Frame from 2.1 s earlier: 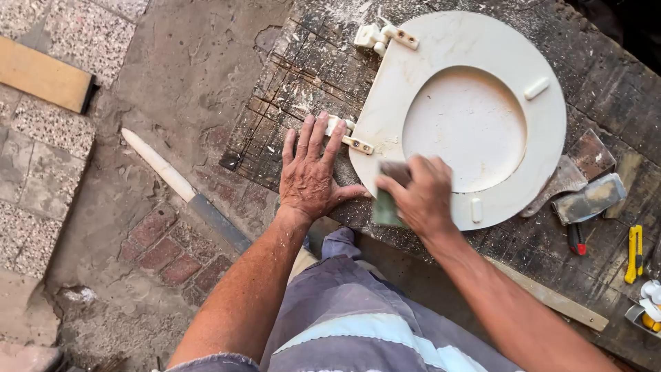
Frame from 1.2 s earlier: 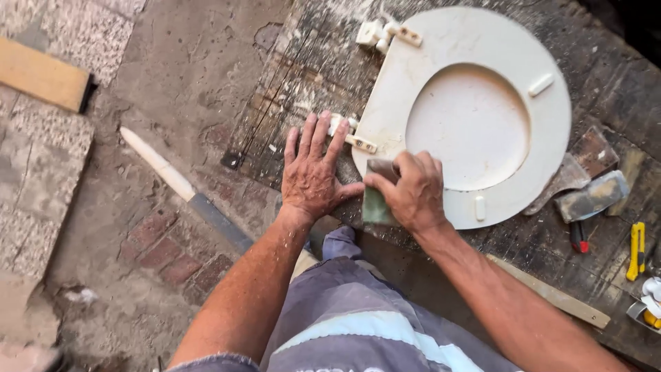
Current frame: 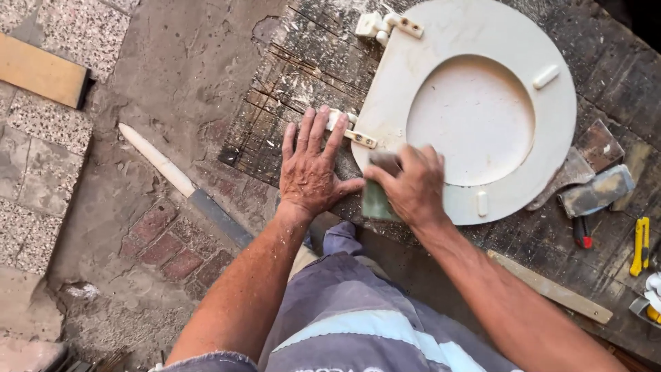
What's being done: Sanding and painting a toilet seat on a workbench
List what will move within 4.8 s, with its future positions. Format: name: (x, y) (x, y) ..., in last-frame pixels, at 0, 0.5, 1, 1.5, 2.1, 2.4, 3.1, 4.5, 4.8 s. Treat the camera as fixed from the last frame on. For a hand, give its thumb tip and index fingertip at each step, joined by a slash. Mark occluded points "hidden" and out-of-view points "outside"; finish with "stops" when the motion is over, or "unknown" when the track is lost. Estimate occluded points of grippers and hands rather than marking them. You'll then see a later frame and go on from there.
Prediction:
folded green and brown sandpaper: (381, 187) (449, 239) (456, 241) (455, 238) (458, 243) (459, 243) (456, 251) (469, 252) (471, 257)
left hand: (367, 190)/(346, 117) (388, 212)/(371, 140) (367, 207)/(330, 145) (427, 262)/(425, 200) (408, 235)/(389, 171) (418, 236)/(407, 166) (447, 266)/(443, 192) (413, 247)/(408, 183) (398, 229)/(375, 168)
right hand: (361, 176)/(395, 168) (438, 233)/(471, 230) (457, 233)/(481, 234) (456, 228)/(483, 236) (458, 232)/(496, 248) (461, 235)/(492, 248) (459, 243)/(488, 251) (474, 245)/(504, 256) (476, 249)/(508, 263)

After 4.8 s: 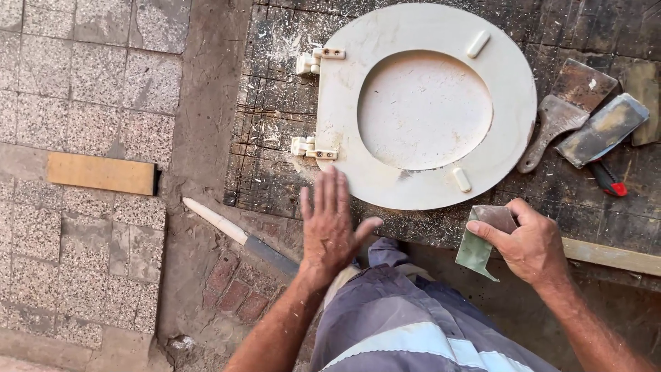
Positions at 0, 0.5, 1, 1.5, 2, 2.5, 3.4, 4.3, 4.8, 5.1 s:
folded green and brown sandpaper: (483, 238) (492, 236) (509, 230) (371, 196) (346, 194) (408, 220) (584, 204) stops
worn gray sanding block: (603, 130) (603, 130) (603, 130) (603, 130) (603, 130) (603, 130) (592, 130) (389, 193) (391, 187) (330, 169)
left hand: (381, 224)/(341, 174) (369, 214)/(336, 169) (366, 209)/(332, 167) (306, 155)/(304, 140) (307, 159)/(306, 140) (321, 167)/(307, 140) (344, 181)/(305, 137) (312, 159)/(295, 140) (312, 144)/(308, 157) (311, 146)/(305, 161)
right hand: (472, 226)/(513, 233) (482, 221)/(510, 226) (499, 214)/(521, 206) (361, 182)/(385, 181) (336, 174)/(347, 173) (394, 203)/(400, 208) (588, 134)/(614, 129) (381, 205)/(375, 188) (383, 200)/(378, 176) (323, 179)/(322, 165)

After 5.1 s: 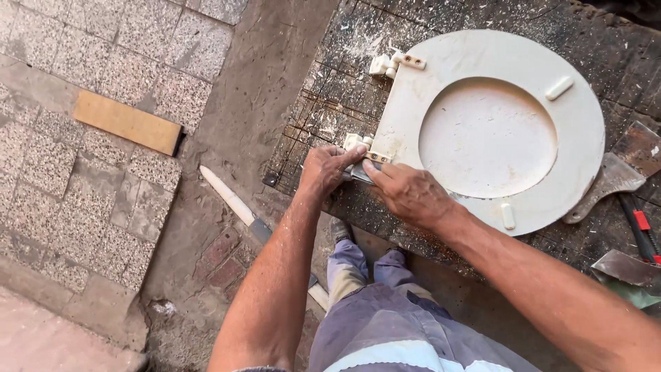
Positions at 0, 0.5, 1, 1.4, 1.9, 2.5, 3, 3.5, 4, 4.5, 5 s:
worn gray sanding block: (380, 179) (380, 177) (408, 183) (391, 187) (415, 200) (431, 212) (412, 203) (404, 199) (404, 199) (406, 199) (391, 191)
left hand: (366, 152)/(353, 164) (359, 158)/(353, 163) (363, 156)/(339, 179) (364, 158)/(333, 169) (366, 153)/(354, 166) stops
right hand: (371, 187)/(371, 172) (394, 192)/(369, 172) (419, 200)/(397, 186) (394, 203)/(385, 185) (409, 205)/(404, 189) (429, 219)/(423, 203) (406, 210)/(400, 193) (396, 206)/(385, 183) (395, 205)/(385, 187) (398, 207)/(388, 187) (387, 202)/(380, 185)

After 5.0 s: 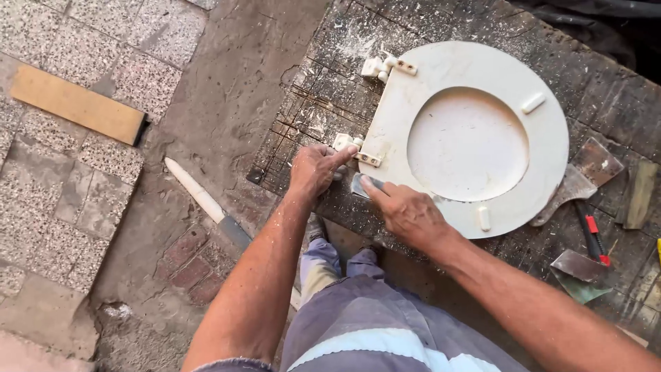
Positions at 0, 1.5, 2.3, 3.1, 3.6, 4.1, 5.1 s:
worn gray sanding block: (380, 192) (436, 225) (424, 208) (398, 186) (400, 187) (405, 179) (393, 178)
left hand: (357, 150)/(343, 165) (376, 192)/(364, 199) (365, 171)/(359, 178) stops
right hand: (376, 202)/(368, 186) (432, 230)/(430, 223) (405, 199)/(423, 206) (383, 177)/(402, 186) (385, 177)/(406, 188) (386, 172)/(411, 182) (377, 159)/(403, 169)

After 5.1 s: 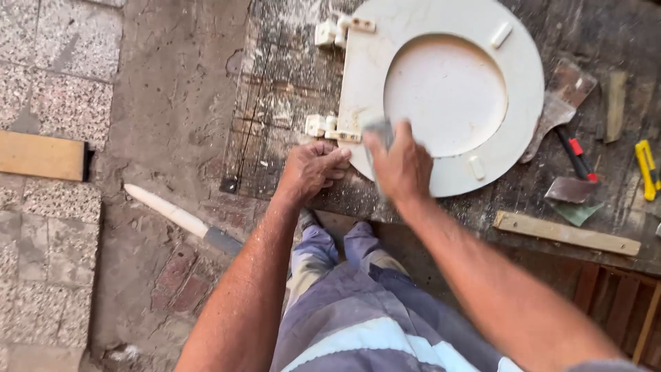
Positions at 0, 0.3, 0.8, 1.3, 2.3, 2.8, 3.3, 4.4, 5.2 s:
worn gray sanding block: (380, 152) (378, 150) (399, 176) (394, 170) (427, 190) (437, 169) (428, 167) (354, 110) (367, 114)
right hand: (359, 136)/(388, 140) (375, 126)/(384, 130) (373, 155)/(406, 162) (369, 150)/(400, 158) (405, 172)/(426, 181) (412, 156)/(439, 162) (401, 158)/(433, 162) (333, 125)/(352, 111) (344, 130)/(365, 118)

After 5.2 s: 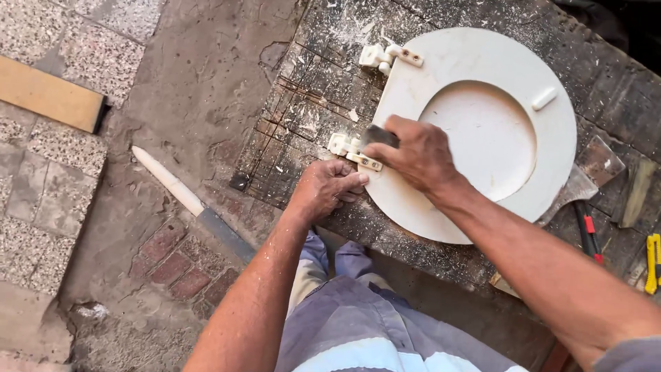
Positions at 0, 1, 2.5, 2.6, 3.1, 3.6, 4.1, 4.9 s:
worn gray sanding block: (390, 144) (395, 141) (399, 106) (399, 113) (429, 79) (402, 75) (397, 116) hidden
right hand: (364, 154)/(387, 146) (371, 154)/(396, 145) (380, 116)/(396, 115) (377, 121)/(395, 118) (413, 97)/(422, 95) (393, 85)/(394, 74) (401, 121)/(388, 109) unknown

